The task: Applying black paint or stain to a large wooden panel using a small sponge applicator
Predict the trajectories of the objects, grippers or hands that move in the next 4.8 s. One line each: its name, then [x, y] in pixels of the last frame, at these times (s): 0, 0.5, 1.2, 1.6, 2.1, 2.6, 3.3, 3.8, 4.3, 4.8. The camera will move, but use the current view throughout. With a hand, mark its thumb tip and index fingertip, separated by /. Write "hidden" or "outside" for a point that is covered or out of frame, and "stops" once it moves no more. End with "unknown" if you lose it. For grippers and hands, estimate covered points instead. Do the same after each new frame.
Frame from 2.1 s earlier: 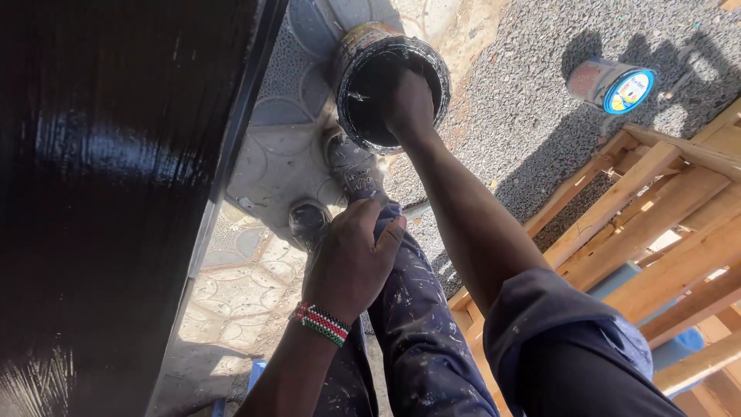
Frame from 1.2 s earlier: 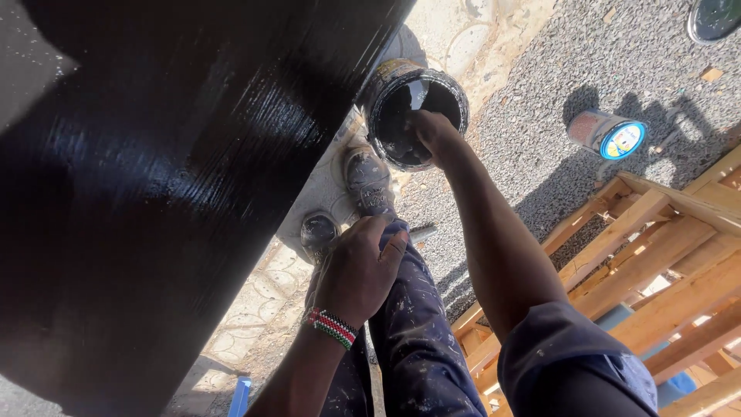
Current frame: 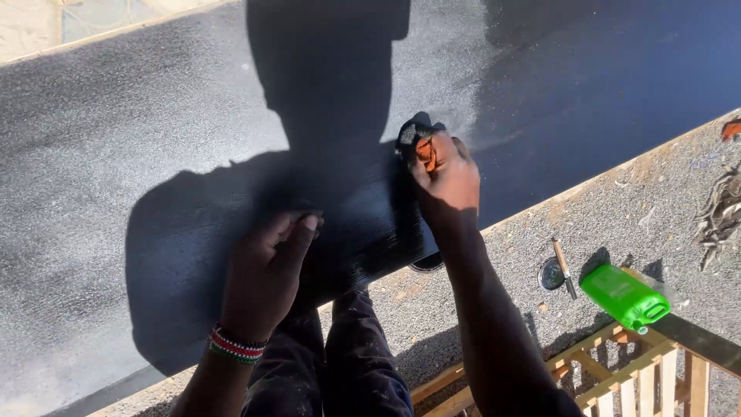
paint-soaked orange sponge applicator: [420, 144] [389, 169] [319, 205] [422, 149] [489, 117] [514, 88] [430, 106] [441, 269] [445, 266] [419, 250]
left hand: [310, 219]/[322, 216] [310, 120]/[292, 163] [339, 58]/[283, 126] [336, 57]/[284, 130] [330, 57]/[280, 132] [319, 54]/[270, 140] [321, 54]/[292, 148] [316, 145]/[284, 206] [465, 294]/[443, 301] [444, 277]/[425, 297]
right hand: [414, 162]/[442, 143] [385, 177]/[393, 171] [319, 217]/[324, 207] [415, 170]/[417, 164] [487, 137]/[481, 117] [501, 121]/[505, 101] [427, 128]/[432, 116] [448, 284]/[429, 258] [445, 270]/[459, 267] [406, 249]/[407, 241]

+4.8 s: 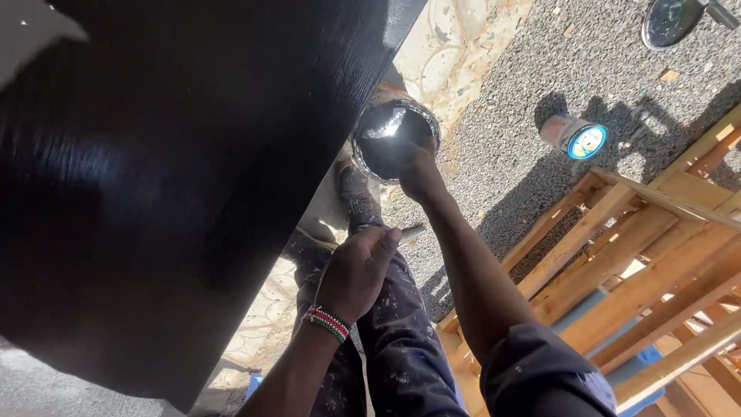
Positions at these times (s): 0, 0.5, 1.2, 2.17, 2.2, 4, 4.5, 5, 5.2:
paint-soaked orange sponge applicator: [405, 148] hidden hidden [396, 163] [400, 163] outside outside outside outside
left hand: [396, 225]/[390, 259] [388, 216]/[382, 247] [382, 223]/[370, 251] [381, 242]/[383, 266] [381, 249]/[380, 274] outside outside outside outside
right hand: [385, 160]/[385, 145] [392, 129]/[393, 123] [399, 133]/[397, 130] [407, 152]/[407, 159] [411, 155]/[413, 163] outside outside [7, 292]/outside outside

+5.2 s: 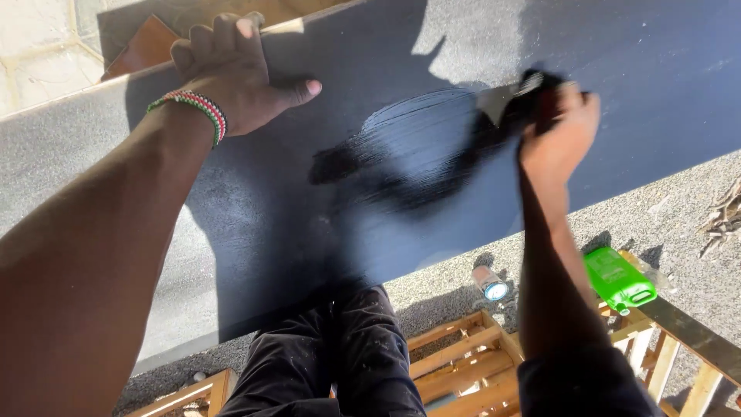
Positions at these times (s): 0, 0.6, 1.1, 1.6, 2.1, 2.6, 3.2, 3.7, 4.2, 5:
paint-soaked orange sponge applicator: [537, 95] [557, 52] [543, 38] [496, 28] outside outside outside outside [462, 300] [442, 277]
open can of black paint: [439, 230] [439, 230] [439, 230] [439, 230] [439, 230] [439, 230] [439, 230] [439, 230] [439, 230] [426, 220]
left hand: [325, 88]/[256, 39] [312, 60]/[251, 48] [308, 55]/[253, 48] [300, 52]/[254, 26] [280, 42]/[264, 42] [291, 45]/[269, 34] [284, 44]/[261, 37] [232, 7]/outside [396, 352]/[403, 345] [395, 230]/[395, 213]
right hand: [541, 112]/[536, 117] [555, 90]/[550, 60] [539, 91]/[536, 61] [496, 56]/[487, 48] [481, 21]/[473, 25] outside outside outside [468, 308]/[456, 291] [441, 279]/[450, 277]

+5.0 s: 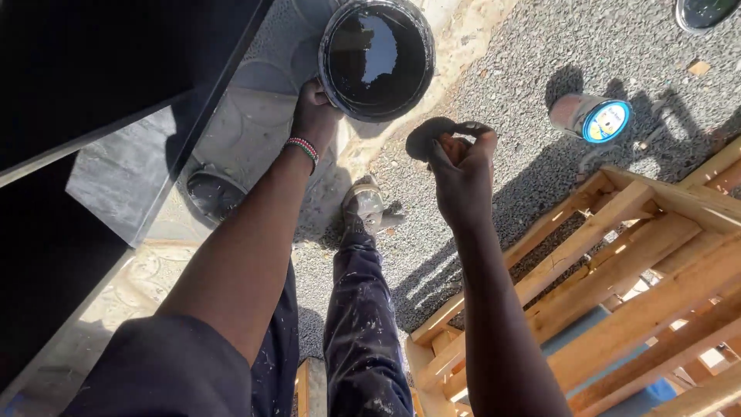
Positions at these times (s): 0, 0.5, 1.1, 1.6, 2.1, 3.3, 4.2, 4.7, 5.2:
paint-soaked orange sponge applicator: [434, 140] [383, 168] [320, 258] [291, 213] hidden hidden outside outside outside
open can of black paint: [376, 60] [359, 98] [269, 219] [235, 240] stops
left hand: [344, 112]/[334, 85] [338, 147]/[339, 129] [288, 241]/[283, 224] [277, 303]/[279, 280] [266, 315]/[269, 287] [273, 310]/[281, 290] outside outside outside
right hand: [433, 145]/[455, 132] [385, 173]/[388, 157] [314, 238]/[313, 226] [293, 222]/[293, 205] [323, 160]/[326, 159] [277, 191]/[290, 186] outside outside outside

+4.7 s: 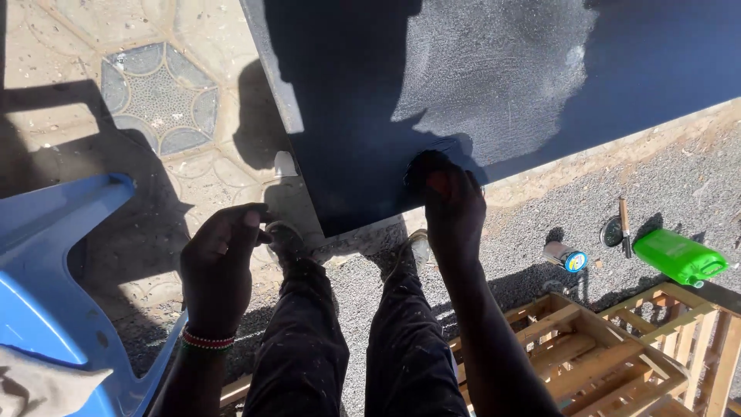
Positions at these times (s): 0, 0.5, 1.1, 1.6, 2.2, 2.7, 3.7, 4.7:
paint-soaked orange sponge applicator: [430, 175] [330, 216] [428, 186] [535, 148] [322, 221] [545, 138] [278, 194] [326, 169]
left hand: [262, 216]/[271, 212] [388, 99]/[334, 124] [403, 78]/[338, 109] [391, 104]/[331, 123] [409, 81]/[335, 117] [404, 89]/[326, 125] [403, 86]/[321, 115] [392, 73]/[316, 118]
right hand: [440, 187]/[432, 179] [340, 222]/[347, 206] [423, 197]/[422, 192] [530, 168]/[538, 142] [321, 240]/[324, 226] [528, 156]/[527, 141] [297, 206]/[294, 204] [324, 177]/[324, 164]

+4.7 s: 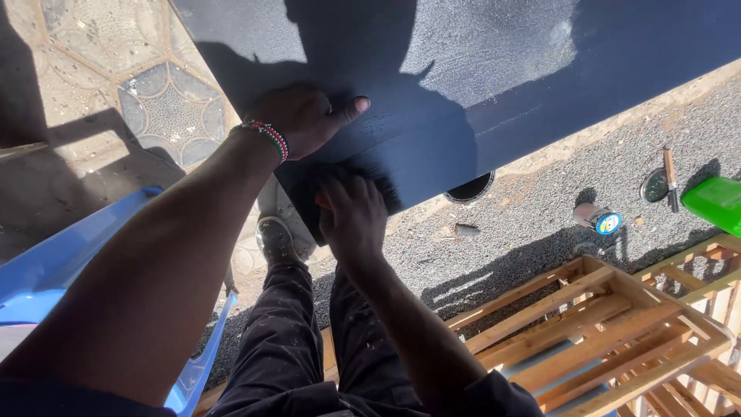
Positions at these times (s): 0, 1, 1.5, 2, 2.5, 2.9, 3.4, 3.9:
paint-soaked orange sponge applicator: [325, 188] [260, 233] [273, 106] [310, 172] [341, 228] [296, 165] [360, 261] [484, 240]
left hand: [369, 99]/[306, 148] [181, 202]/[217, 242] [225, 227]/[247, 249] [207, 243]/[229, 252] [246, 238]/[266, 243] [173, 231]/[194, 250] [277, 291]/[280, 308] [456, 274]/[448, 286]
right hand: [324, 195]/[322, 184] [264, 241]/[261, 247] [277, 112]/[267, 93] unknown

